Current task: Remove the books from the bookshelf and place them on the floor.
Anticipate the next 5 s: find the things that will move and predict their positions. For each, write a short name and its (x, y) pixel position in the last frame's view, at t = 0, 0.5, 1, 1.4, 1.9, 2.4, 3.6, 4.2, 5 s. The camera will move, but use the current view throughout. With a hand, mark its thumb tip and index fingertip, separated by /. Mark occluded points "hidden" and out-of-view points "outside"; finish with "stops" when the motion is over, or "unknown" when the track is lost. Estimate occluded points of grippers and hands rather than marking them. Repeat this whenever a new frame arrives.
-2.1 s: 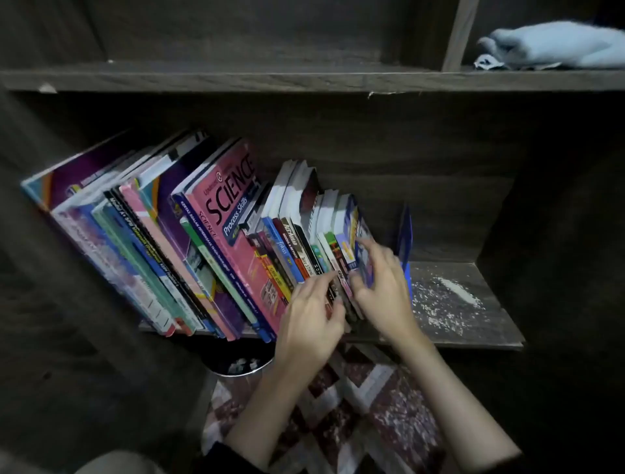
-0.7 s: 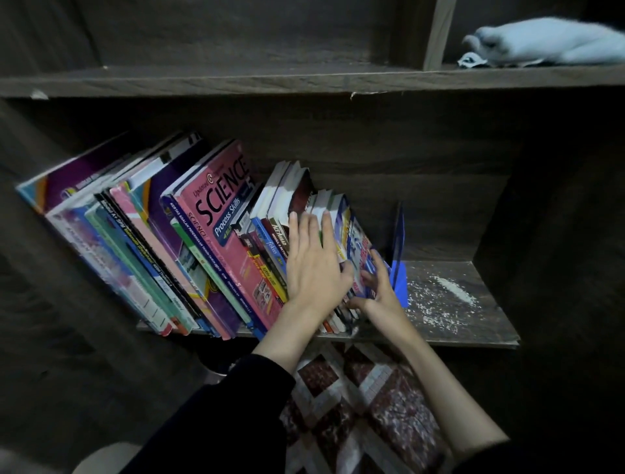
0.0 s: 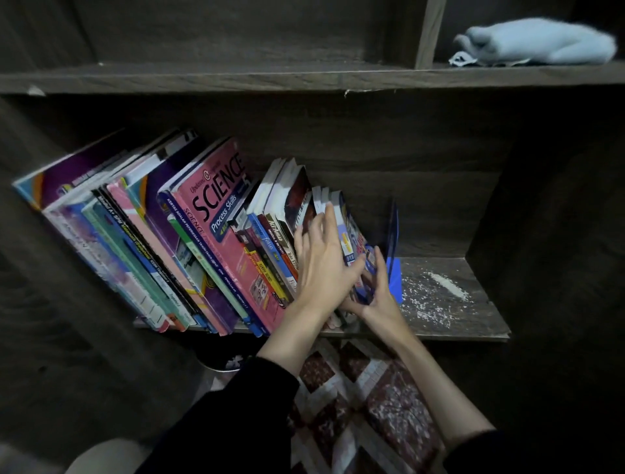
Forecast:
bunch of books with blue Bahasa Melayu cover: (350, 246) (353, 243) (371, 235) (374, 258) (338, 293) (319, 329) (403, 473) outside (371, 415)
bunch of books with colourful comic cover: (283, 230) (283, 230) (283, 230) (283, 230) (283, 230) (283, 230) (283, 230) (283, 230) (303, 242)
left hand: (364, 246)/(324, 194) (366, 242)/(339, 215) (378, 249)/(358, 217) (370, 267)/(347, 227) (323, 289)/(308, 263) (284, 265)/(264, 256) (398, 453)/(394, 418) (395, 445)/(393, 413) (316, 242)/(259, 192)
right hand: (337, 304)/(373, 248) (337, 306)/(376, 249) (348, 317)/(396, 262) (380, 270)/(421, 227) (333, 249)/(367, 197) (314, 306)/(359, 215) (400, 444)/(412, 410) (404, 444)/(415, 410) (284, 283)/(344, 227)

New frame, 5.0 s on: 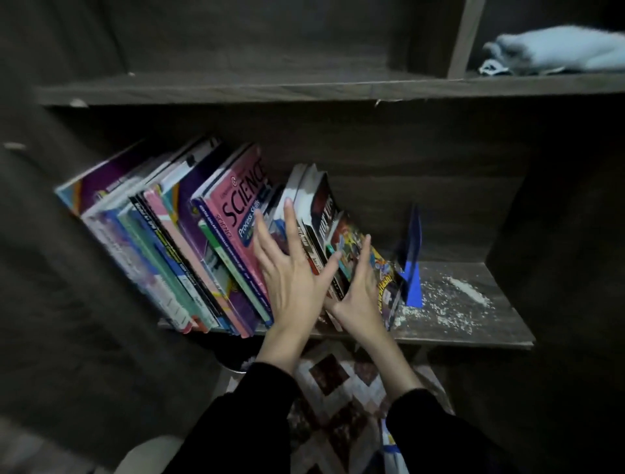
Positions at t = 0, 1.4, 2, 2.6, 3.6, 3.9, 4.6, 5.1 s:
bunch of books with colourful comic cover: (334, 249) (326, 265) (323, 257) outside (433, 418) (428, 417) (427, 420) (386, 410)
left hand: (341, 248)/(287, 199) (324, 293)/(283, 275) (310, 276)/(256, 239) (327, 358)/(327, 324) (395, 404)/(392, 386) (401, 403)/(381, 389) (404, 423)/(372, 403) (395, 395)/(395, 405)
right hand: (307, 288)/(367, 232) (328, 233)/(357, 185) (326, 254)/(340, 180) (379, 385)/(366, 339) (428, 421)/(422, 403) (424, 422)/(428, 400) (435, 427)/(460, 422) (422, 400)/(411, 395)

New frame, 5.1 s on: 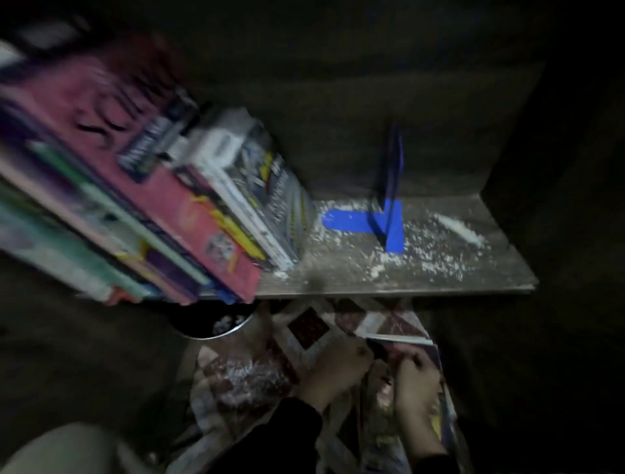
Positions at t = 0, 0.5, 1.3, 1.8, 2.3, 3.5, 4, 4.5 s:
bunch of books with grey Ekonomi Asas cover: (249, 191) (268, 192) (298, 173) (286, 194) (247, 236) (414, 412) (416, 386) (416, 388)
left hand: (371, 352)/(371, 362) (185, 165)/(167, 110) (312, 182)/(263, 109) (294, 220)/(266, 164) (227, 258)/(187, 212) (392, 357)/(380, 338) (394, 342)/(379, 326) (403, 360)/(399, 353)
right hand: (402, 355)/(390, 349) (243, 192)/(222, 162) (273, 230)/(321, 164) (294, 163)/(346, 115) (250, 224)/(219, 123) (418, 363)/(431, 337) (418, 348)/(426, 325) (421, 357)/(427, 350)

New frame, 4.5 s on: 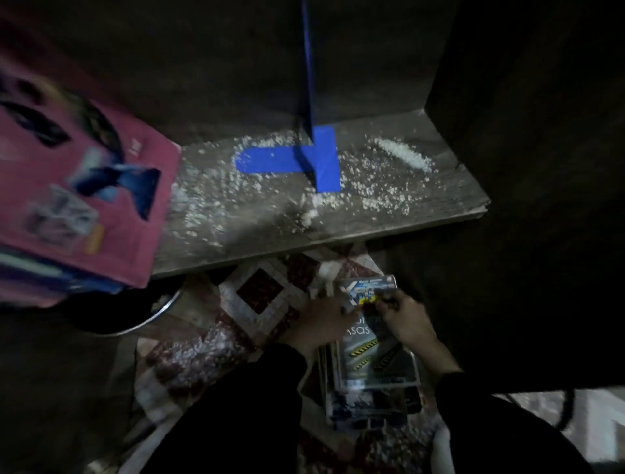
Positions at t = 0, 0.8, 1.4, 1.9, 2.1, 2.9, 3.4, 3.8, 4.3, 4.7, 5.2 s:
bunch of books with grey Ekonomi Asas cover: (371, 337) outside outside outside outside outside outside hidden hidden hidden hidden
bunch of books with pink Science cover: (78, 176) (88, 121) (28, 99) outside outside outside outside (373, 365) (371, 340) (270, 461) (270, 461)
right hand: (376, 303)/(381, 294) outside outside outside outside unknown

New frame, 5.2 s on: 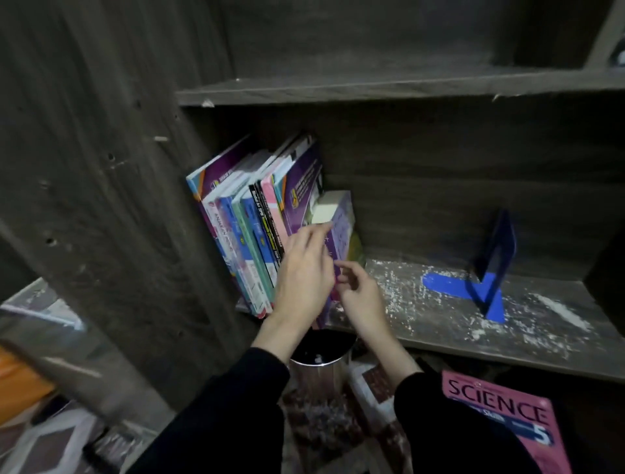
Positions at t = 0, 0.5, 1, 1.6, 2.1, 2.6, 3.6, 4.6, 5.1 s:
lilac and green novel Terima Kasih, Luka: (339, 235) (351, 235) (363, 248) (498, 467) (519, 458) (517, 451) (489, 392) stops
bunch of books with purple Buku Nota cover: (291, 205) (291, 205) (291, 205) (291, 205) (291, 205) (291, 205) (305, 218) (310, 218) (303, 220)
left hand: (323, 249)/(326, 219) (355, 252)/(340, 211) (357, 249)/(353, 217) (474, 424)/(473, 376) outside/(506, 416) (506, 473)/(496, 441) (296, 204)/(268, 165) (312, 224)/(266, 201) (300, 214)/(244, 174)
right hand: (341, 289)/(331, 267) (359, 294)/(363, 257) (381, 292)/(407, 252) (497, 473)/(545, 428) (524, 469)/(555, 440) (524, 463)/(558, 445) (280, 282)/(305, 232) (299, 303)/(306, 249) (288, 298)/(295, 243)

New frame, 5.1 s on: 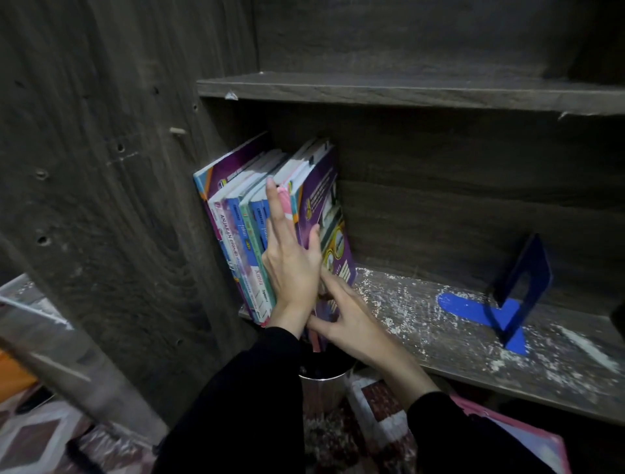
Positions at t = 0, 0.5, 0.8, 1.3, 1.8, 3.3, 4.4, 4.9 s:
bunch of books with purple Buku Nota cover: (320, 230) (332, 230) (334, 230) (330, 252) (362, 265) hidden (369, 458) (369, 458)
left hand: (320, 223)/(267, 179) (335, 222)/(290, 175) (330, 222)/(291, 177) (327, 230)/(264, 183) (327, 208)/(234, 148) unknown
right hand: (300, 314)/(311, 255) (316, 317)/(319, 260) (318, 305)/(336, 252) (350, 207)/(360, 192) (381, 217)/(404, 156) unknown

